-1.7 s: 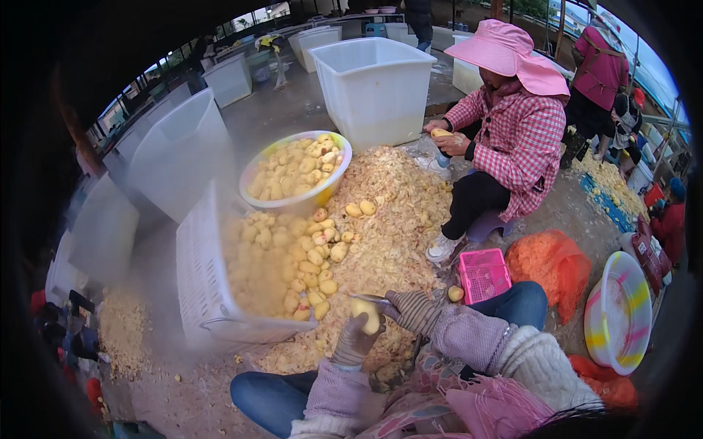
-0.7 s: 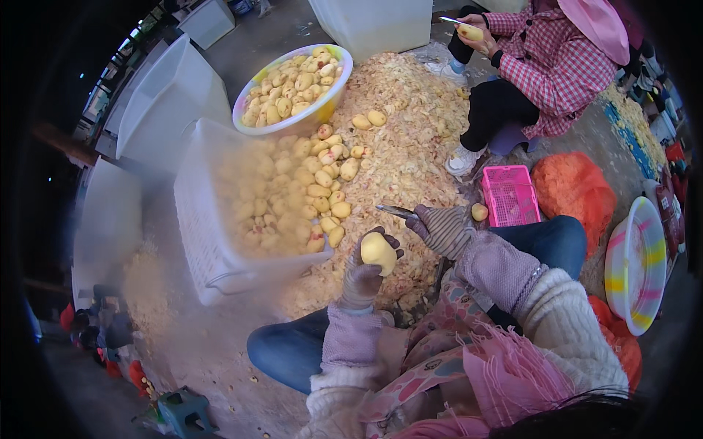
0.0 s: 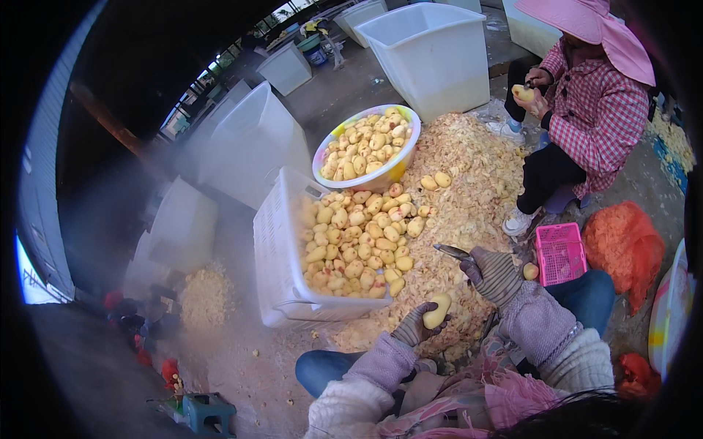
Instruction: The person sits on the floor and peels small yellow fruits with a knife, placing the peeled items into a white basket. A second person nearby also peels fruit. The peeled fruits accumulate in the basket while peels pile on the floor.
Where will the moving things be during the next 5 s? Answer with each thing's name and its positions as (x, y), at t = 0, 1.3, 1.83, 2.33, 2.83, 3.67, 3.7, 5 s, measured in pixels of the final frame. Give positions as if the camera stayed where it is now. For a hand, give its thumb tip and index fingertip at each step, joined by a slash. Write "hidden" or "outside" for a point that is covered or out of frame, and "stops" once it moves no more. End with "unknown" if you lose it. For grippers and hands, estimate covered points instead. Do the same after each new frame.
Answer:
metal peeling knife: (455, 254) (470, 274) (466, 267) (460, 269) (453, 274) (448, 278) (438, 291) (434, 278)
long yellow potato: hidden hidden hidden (434, 299) (426, 302) (418, 307) (419, 308) (423, 300)
left hand: (429, 296)/(437, 294) (341, 245)/(333, 246) (414, 245)/(413, 243) (446, 307)/(435, 289) (434, 306)/(424, 288) (407, 291)/(424, 291) (408, 291)/(423, 291) (428, 302)/(429, 289)
right hand: (461, 267)/(473, 264) (474, 280)/(484, 280) (472, 275)/(485, 273) (461, 289)/(475, 282) (454, 290)/(468, 285) (456, 292)/(469, 288) (450, 301)/(462, 293) (432, 294)/(439, 287)

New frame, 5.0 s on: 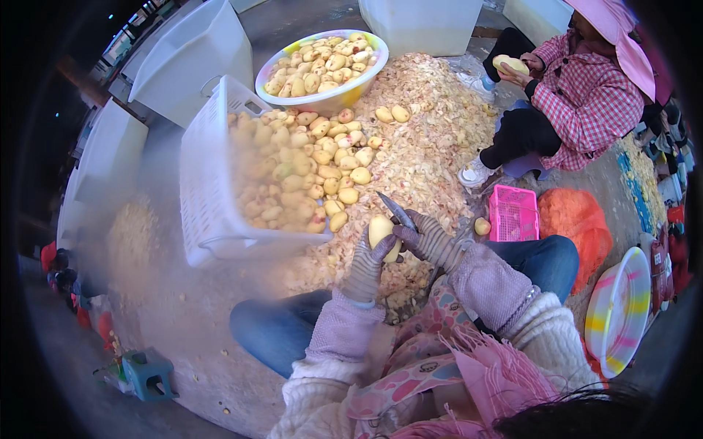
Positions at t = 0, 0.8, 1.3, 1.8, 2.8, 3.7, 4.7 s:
metal peeling knife: (397, 211) (415, 208) (401, 219) (402, 211) (421, 205) (392, 221) (411, 202)
plump yellow potato: (348, 195) (348, 195) (348, 195) (348, 195) (348, 195) (392, 211) (378, 240)
left hand: (390, 238)/(388, 223) (376, 239)/(365, 223) (354, 227)/(379, 224) (361, 232)/(389, 232) (362, 238)/(353, 233) (397, 231)/(394, 202) (384, 254)/(382, 220)
right hand: (394, 230)/(400, 223) (413, 232)/(428, 230) (411, 238)/(424, 231) (414, 231)/(426, 227) (430, 218)/(444, 217) (410, 228)/(425, 222) (420, 212)/(435, 213)

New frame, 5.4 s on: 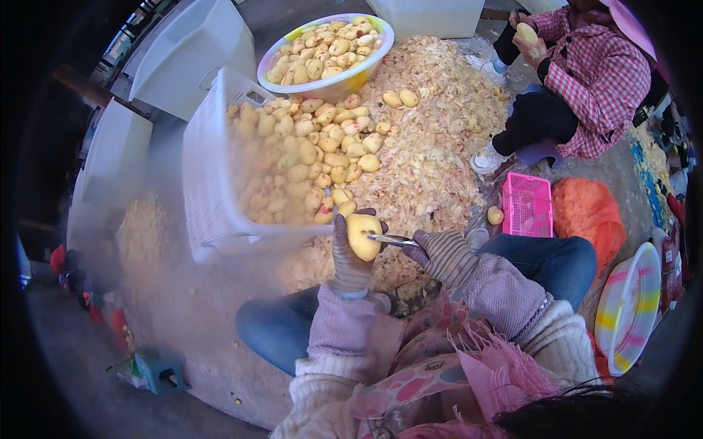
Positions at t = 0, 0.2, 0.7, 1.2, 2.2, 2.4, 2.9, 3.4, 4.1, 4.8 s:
metal peeling knife: (393, 239) (392, 244) (389, 237) (391, 246) (381, 258) (385, 243) (376, 255) (368, 249) (377, 219) (388, 241)
plump yellow potato: (364, 236) (364, 237) (364, 237) (366, 241) (373, 241) (375, 241) (370, 250) (360, 237) (366, 238) (381, 236)
left hand: (335, 218)/(367, 209) (335, 219)/(367, 210) (339, 223)/(366, 212) (337, 222)/(370, 213) (355, 231)/(370, 217) (353, 227)/(369, 215) (355, 233)/(367, 221) (344, 226)/(364, 218) (347, 236)/(377, 209) (397, 253)/(387, 223)
right hand: (406, 251)/(423, 244) (404, 257)/(418, 249) (401, 247)/(416, 244) (406, 252)/(421, 248) (403, 249)/(421, 237) (404, 244)/(419, 234) (398, 251)/(415, 239) (389, 247)/(404, 235) (390, 235)/(404, 231) (413, 231)/(430, 218)

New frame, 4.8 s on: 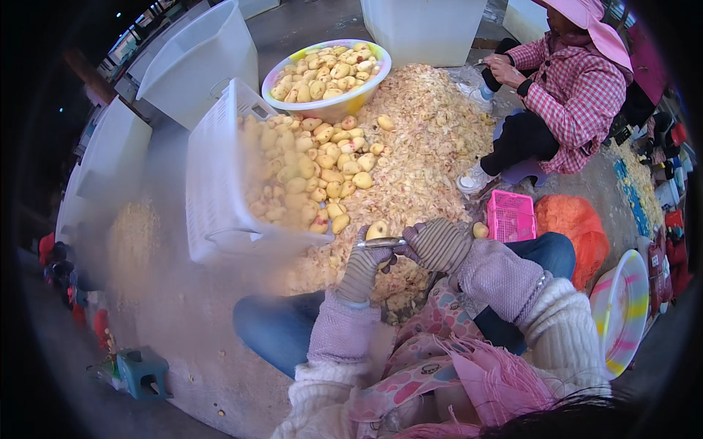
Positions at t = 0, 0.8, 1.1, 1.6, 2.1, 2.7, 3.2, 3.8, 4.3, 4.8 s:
metal peeling knife: (382, 243) (395, 208) (397, 205) (404, 200) (394, 208) (407, 200) (401, 208) (391, 225) (394, 219) (380, 252)
plump yellow potato: (378, 234) (378, 242) (371, 238) (370, 238) (369, 244) (374, 248) (367, 251) (369, 237) (372, 243) (375, 242)
left hand: (392, 250)/(382, 226) (383, 247)/(387, 230) (381, 250)/(374, 222) (370, 244)/(372, 217) (353, 228)/(365, 224) (358, 228)/(371, 223) (353, 229)/(373, 228) (346, 223)/(375, 220) (358, 225)/(381, 223) (354, 228)/(382, 225)
right hand: (406, 233)/(421, 223) (404, 221)/(420, 217) (399, 228)/(416, 223) (403, 222)/(419, 218) (404, 226)/(420, 218) (411, 218)/(428, 215) (402, 232)/(418, 226) (403, 240)/(418, 232) (406, 236)/(420, 227) (398, 248)/(412, 237)

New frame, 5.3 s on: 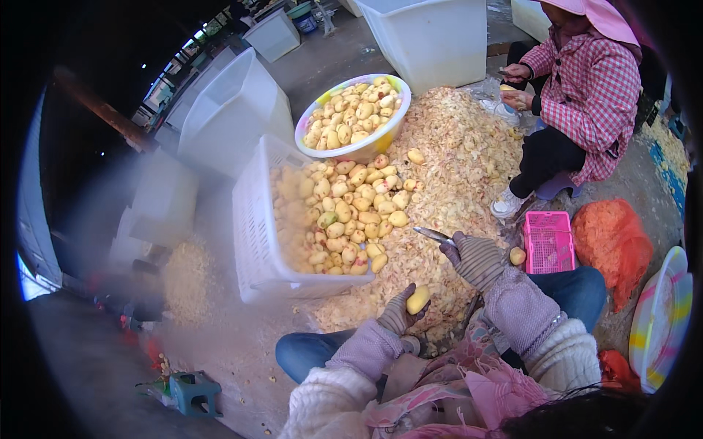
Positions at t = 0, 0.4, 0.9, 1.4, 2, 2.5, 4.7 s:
metal peeling knife: (436, 236) (428, 241) (429, 260) (444, 262) (435, 249) (417, 272) (430, 258)
plump yellow potato: (417, 300) (214, 63) hidden hidden hidden hidden hidden
oval yellow potato: (379, 262) (379, 262) (379, 262) (382, 257) (395, 250) (395, 284) (403, 277)
left hand: (401, 272)/(413, 276) (296, 146)/(308, 143) (362, 243)/(354, 243) (383, 261)/(378, 258) (381, 245)/(396, 243) (384, 275)/(404, 271) (415, 285)/(407, 271)
right hand: (444, 246)/(460, 244) (437, 253)/(454, 248) (439, 268)/(454, 263) (451, 269)/(465, 265) (443, 261)/(459, 256) (426, 284)/(441, 276) (438, 268)/(452, 265)

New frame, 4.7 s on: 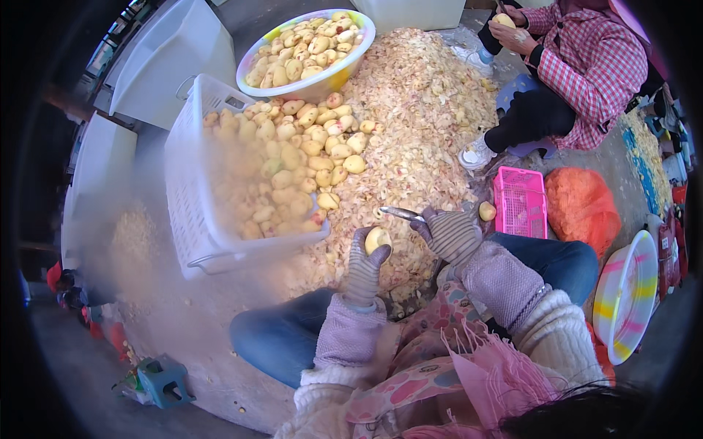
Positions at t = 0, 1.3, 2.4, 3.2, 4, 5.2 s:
metal peeling knife: (403, 214) (389, 245) (414, 204) (396, 245) (386, 236) (376, 268)
oval yellow potato: (377, 241) (376, 254) (382, 259) (359, 251) (370, 256) (372, 254)
left hand: (388, 249)/(376, 230) (359, 233)/(376, 236) (367, 239)/(375, 234) (357, 236)/(354, 229) (352, 233)/(357, 231) (355, 232)/(374, 233)
right hand: (413, 227)/(429, 223) (407, 251)/(421, 238) (421, 212)/(437, 216) (410, 258)/(428, 250) (397, 243)/(418, 238) (397, 277)/(412, 258)

